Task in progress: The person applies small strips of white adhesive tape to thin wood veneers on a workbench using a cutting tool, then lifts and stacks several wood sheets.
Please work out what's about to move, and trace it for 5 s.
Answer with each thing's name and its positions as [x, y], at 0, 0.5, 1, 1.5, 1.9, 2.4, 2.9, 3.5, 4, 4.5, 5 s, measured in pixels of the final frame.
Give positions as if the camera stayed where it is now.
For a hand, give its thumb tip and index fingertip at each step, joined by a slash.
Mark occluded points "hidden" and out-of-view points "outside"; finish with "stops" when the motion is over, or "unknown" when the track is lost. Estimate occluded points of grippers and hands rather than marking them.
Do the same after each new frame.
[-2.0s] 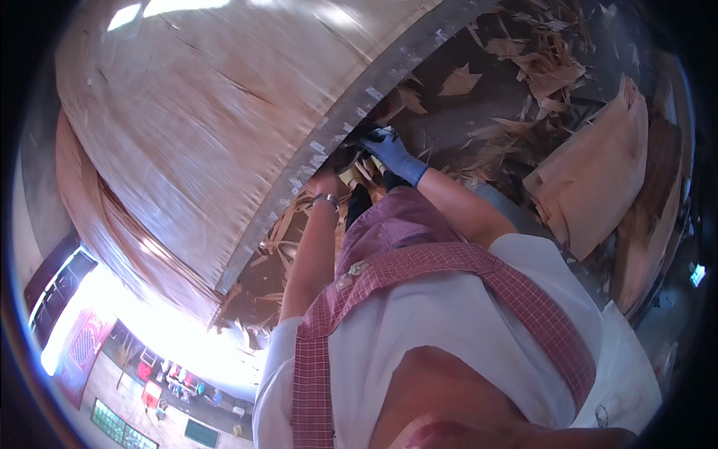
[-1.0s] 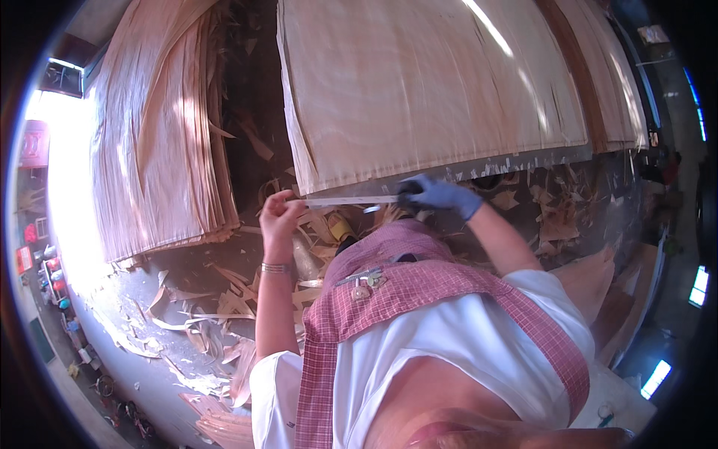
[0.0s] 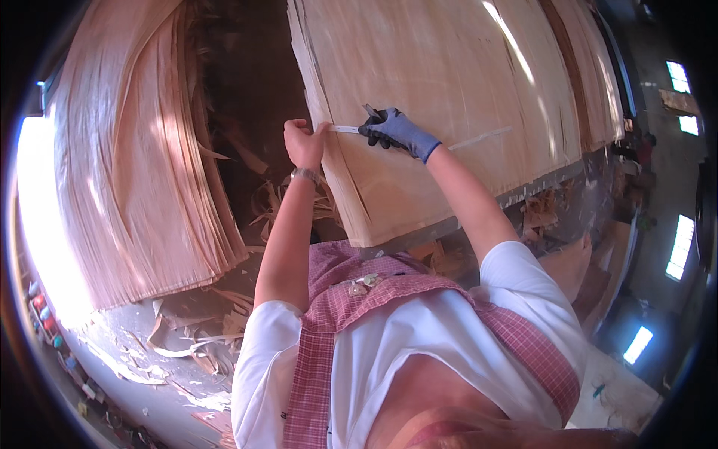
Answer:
dark metal cutting knife: [376, 116] [383, 99] [340, 60] [346, 63] [379, 32] outside outside outside outside outside outside
white adhesive tape strip: [443, 146] [456, 114] [424, 77] [422, 74] [430, 56] outside outside outside outside outside outside
left hand: [322, 125]/[304, 125] [350, 151]/[344, 124] [310, 90]/[311, 65] [323, 91]/[324, 65] [327, 106]/[330, 76] outside outside outside outside outside outside
right hand: [362, 129]/[364, 133] [360, 101]/[370, 97] [330, 65]/[335, 69] [332, 68]/[338, 74] [366, 33]/[369, 27] outside outside outside outside outside outside

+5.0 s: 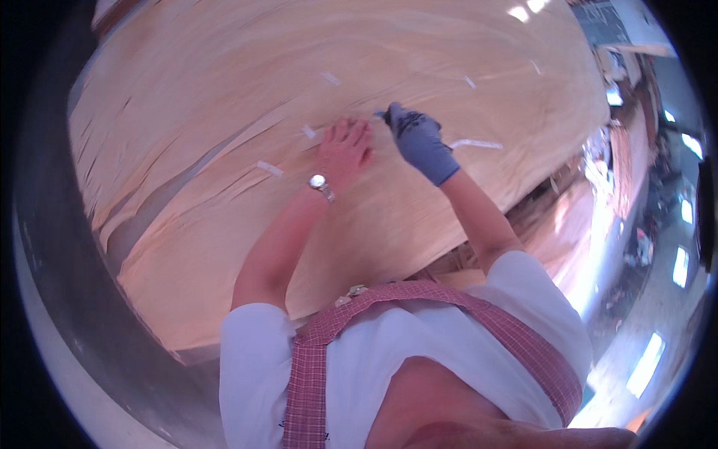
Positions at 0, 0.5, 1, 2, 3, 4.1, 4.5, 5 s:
dark metal cutting knife: [390, 119] [297, 149] [281, 203] [266, 198] [263, 150] [215, 142] [205, 141] [203, 134]
white adhesive tape strip: [466, 143] [376, 147] [340, 173] [331, 182] [329, 173] [236, 168] [217, 158] [222, 156]
left hand: [368, 148]/[369, 131] [242, 169]/[224, 149] [243, 143]/[241, 137] [205, 163]/[201, 164] [230, 153]/[229, 135] [200, 177]/[175, 155] [177, 154]/[169, 140] [179, 151]/[177, 140]
right hand: [393, 121]/[400, 118] [288, 157]/[291, 152] [272, 209]/[277, 207] [262, 205]/[262, 199] [239, 141]/[243, 144] [192, 144]/[200, 143] [178, 140]/[185, 142] [184, 144]/[196, 145]

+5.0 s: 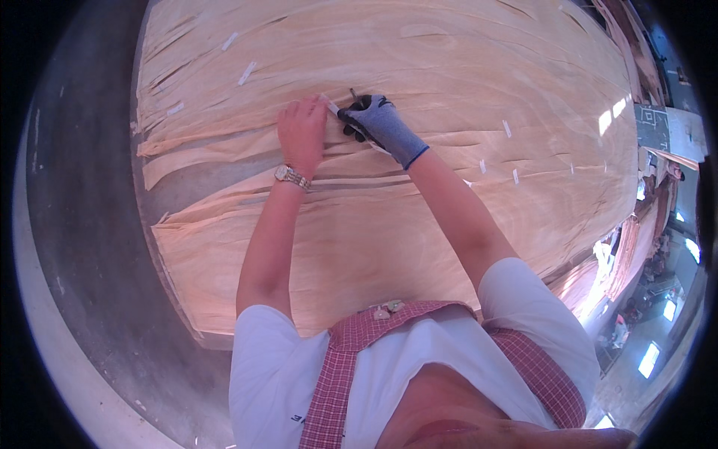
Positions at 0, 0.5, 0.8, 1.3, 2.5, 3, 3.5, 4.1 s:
dark metal cutting knife: [363, 112] [485, 122] [516, 252] [436, 237] [329, 157] [336, 147] [464, 229] [412, 211]
white adhesive tape strip: [379, 146] [450, 122] [514, 278] [410, 258] [341, 206] [361, 219] [436, 199] [377, 232]
left hand: [323, 115]/[325, 102] [310, 140]/[304, 123] [277, 179]/[267, 167] [282, 177]/[276, 186] [274, 158]/[278, 138] [286, 168]/[297, 146] [328, 202]/[326, 162] [366, 181]/[375, 164]
right hand: [336, 111]/[346, 119] [454, 124]/[456, 127] [512, 274]/[496, 255] [414, 264]/[411, 258] [300, 146]/[308, 147] [325, 159]/[336, 153] [446, 211]/[440, 216] [389, 186]/[389, 191]

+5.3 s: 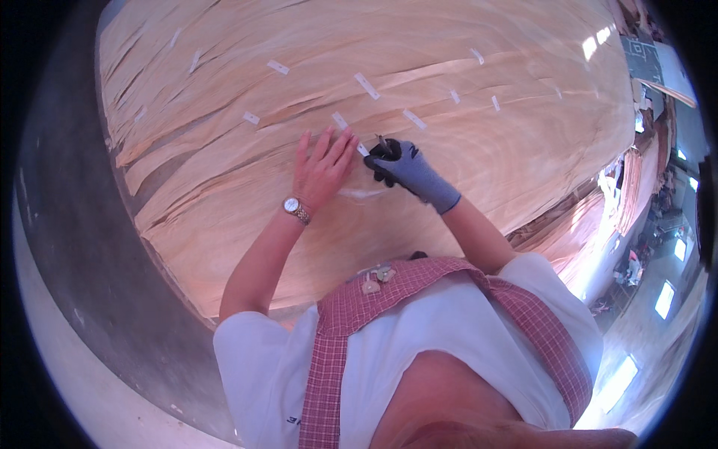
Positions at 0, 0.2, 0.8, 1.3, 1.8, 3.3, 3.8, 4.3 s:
dark metal cutting knife: [389, 153] [405, 131] [349, 117] [360, 129] outside [479, 43] [397, 208] [394, 241]
white adhesive tape strip: [366, 191] [395, 181] [368, 162] [339, 128] [383, 14] [427, 21] [294, 397] [294, 397]
left hand: [349, 160]/[355, 139] [350, 164]/[351, 137] [300, 127]/[303, 98] [298, 139]/[319, 108] [331, 17]/outside outside [343, 111]/[331, 86] [314, 293]/[286, 300]
right hand: [372, 154]/[376, 157] [392, 137]/[394, 136] [316, 103]/[320, 110] [339, 126]/[345, 130] outside [468, 35]/[465, 35] [387, 233]/[390, 212] [390, 245]/[385, 237]

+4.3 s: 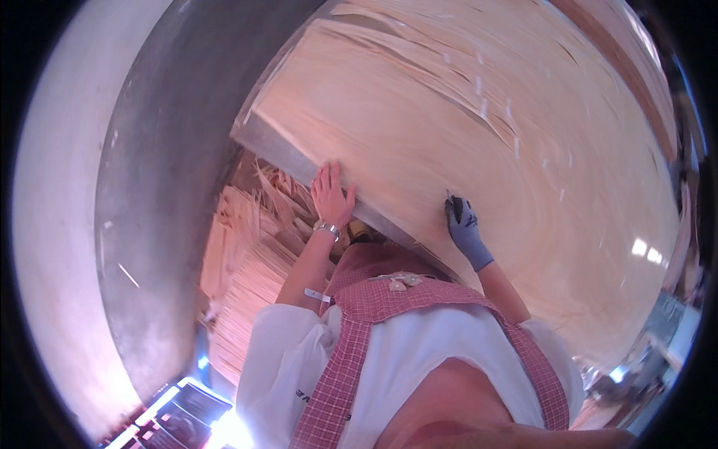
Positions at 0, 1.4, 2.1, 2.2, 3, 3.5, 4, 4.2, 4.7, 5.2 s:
dark metal cutting knife: [451, 208] [398, 169] [431, 134] [435, 134] [387, 178] [393, 192] [327, 188] [289, 187] [274, 204] [290, 146]
white adhesive tape strip: [317, 295] [317, 295] [317, 295] [317, 295] [317, 295] [317, 295] [317, 295] [317, 295] [275, 236] [284, 168]
large pale wood veneer sheet: [482, 140] [417, 102] [440, 100] [440, 101] [415, 119] [419, 131] [383, 124] [365, 101] stops
left hand: [350, 185]/[331, 163] [251, 97]/[260, 100] [275, 99]/[275, 100] [268, 98]/[269, 98] [255, 115]/[259, 113] [258, 126]/[249, 123] [257, 128]/[249, 122] [268, 132]/[267, 127] [269, 128]/[272, 123] [289, 142]/[267, 124]
right hand: [446, 207]/[447, 199] [388, 178]/[394, 163] [415, 141]/[430, 128] [418, 139]/[433, 127] [373, 191]/[384, 179] [379, 202]/[392, 194] [314, 194]/[321, 192] [280, 199]/[284, 191] [263, 227]/[268, 224] [285, 161]/[287, 161]

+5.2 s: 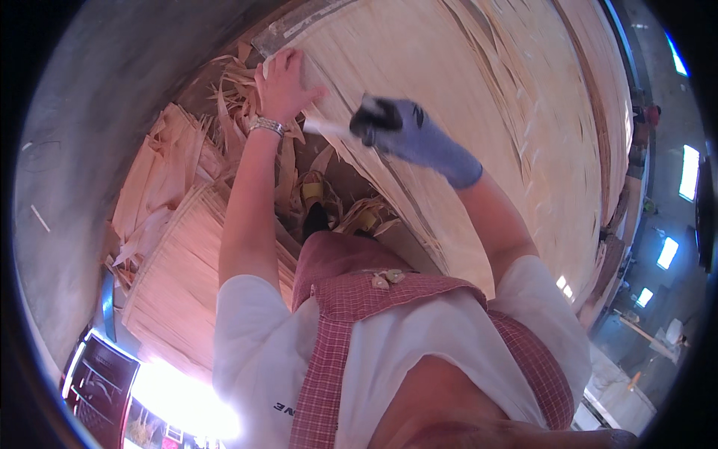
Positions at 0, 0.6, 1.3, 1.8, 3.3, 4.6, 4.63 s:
dark metal cutting knife: [377, 113] [370, 68] [382, 62] [412, 169] [362, 64] [396, 206] [396, 205]
white adhesive tape strip: [328, 128] [341, 81] [374, 139] [395, 179] stops
left hand: [319, 87]/[300, 51] [328, 97]/[329, 76] [332, 102]/[341, 78] [370, 197]/[382, 171] [325, 124]/[317, 95] [292, 83]/[268, 77] [286, 84]/[263, 80]
right hand: [362, 130]/[358, 129] [359, 81]/[359, 84] [369, 65]/[372, 59] [406, 179]/[408, 173] [349, 71]/[360, 58] [396, 214]/[405, 202] [395, 212]/[404, 201]

